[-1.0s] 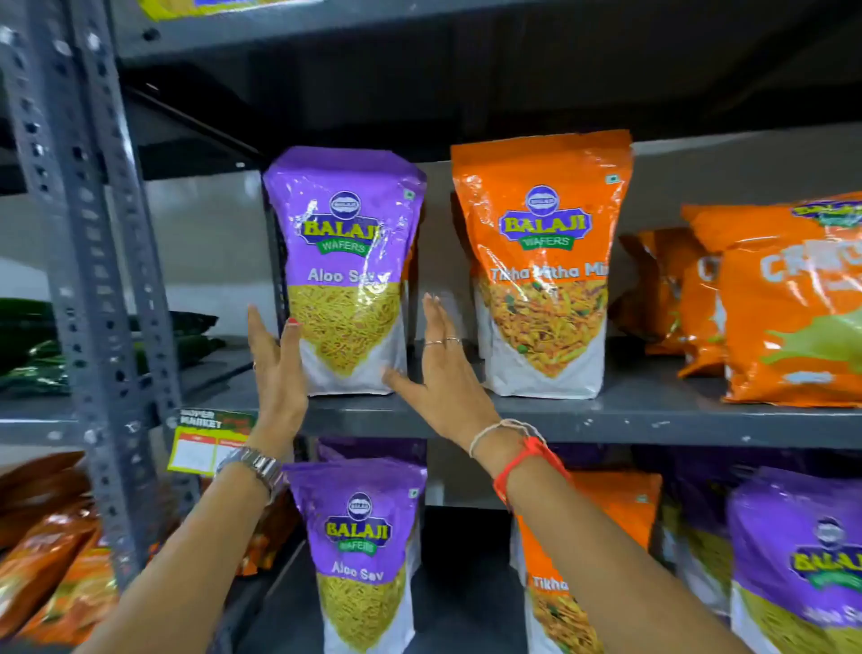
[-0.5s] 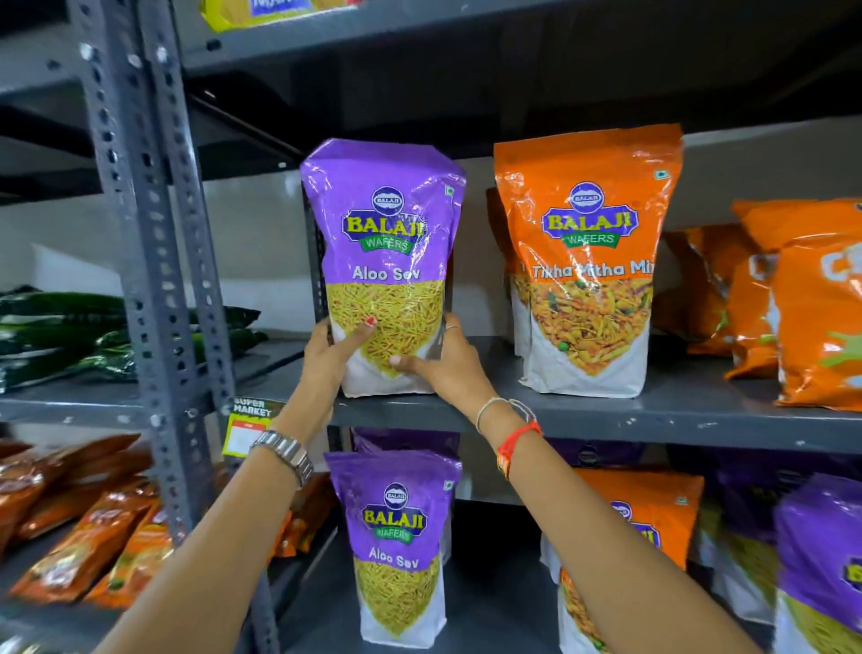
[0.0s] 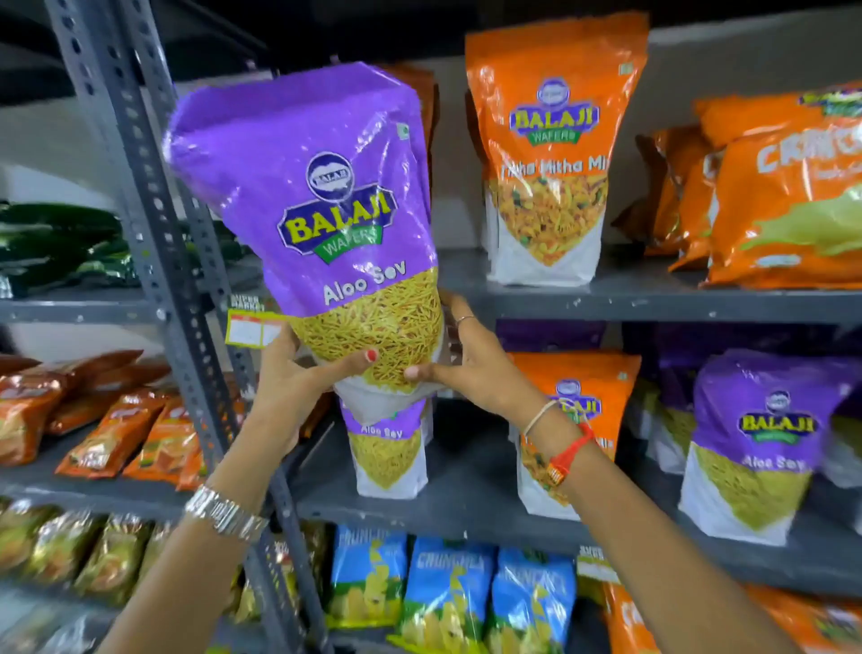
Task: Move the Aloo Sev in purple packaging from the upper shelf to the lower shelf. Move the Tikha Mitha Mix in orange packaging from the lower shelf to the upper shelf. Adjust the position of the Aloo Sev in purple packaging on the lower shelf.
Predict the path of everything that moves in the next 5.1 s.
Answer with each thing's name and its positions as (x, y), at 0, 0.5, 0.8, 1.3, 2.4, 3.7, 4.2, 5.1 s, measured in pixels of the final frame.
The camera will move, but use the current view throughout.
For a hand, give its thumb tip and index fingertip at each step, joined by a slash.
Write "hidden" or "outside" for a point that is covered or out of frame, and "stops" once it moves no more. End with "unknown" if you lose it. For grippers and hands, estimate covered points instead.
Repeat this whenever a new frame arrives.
purple Aloo Sev packet: (339, 245) (429, 442) (456, 429) (460, 418) (460, 418) (460, 418) (460, 418) (473, 416)
orange Tikha Mitha Mix packet: (572, 421) (572, 421) (572, 421) (572, 421) (549, 411) (361, 167) stops
left hand: (380, 368)/(346, 317) (453, 524)/(409, 491) (475, 500)/(433, 472) (501, 488)/(468, 466) (533, 474)/(503, 441) (347, 212)/(328, 202) (347, 255)/(310, 241) (451, 450)/(438, 441)
right hand: (406, 373)/(424, 302) (446, 524)/(477, 463) (484, 510)/(495, 458) (543, 483)/(569, 466) (551, 501)/(593, 468) (368, 241)/(399, 216) (441, 280)/(450, 259) (482, 454)/(493, 438)

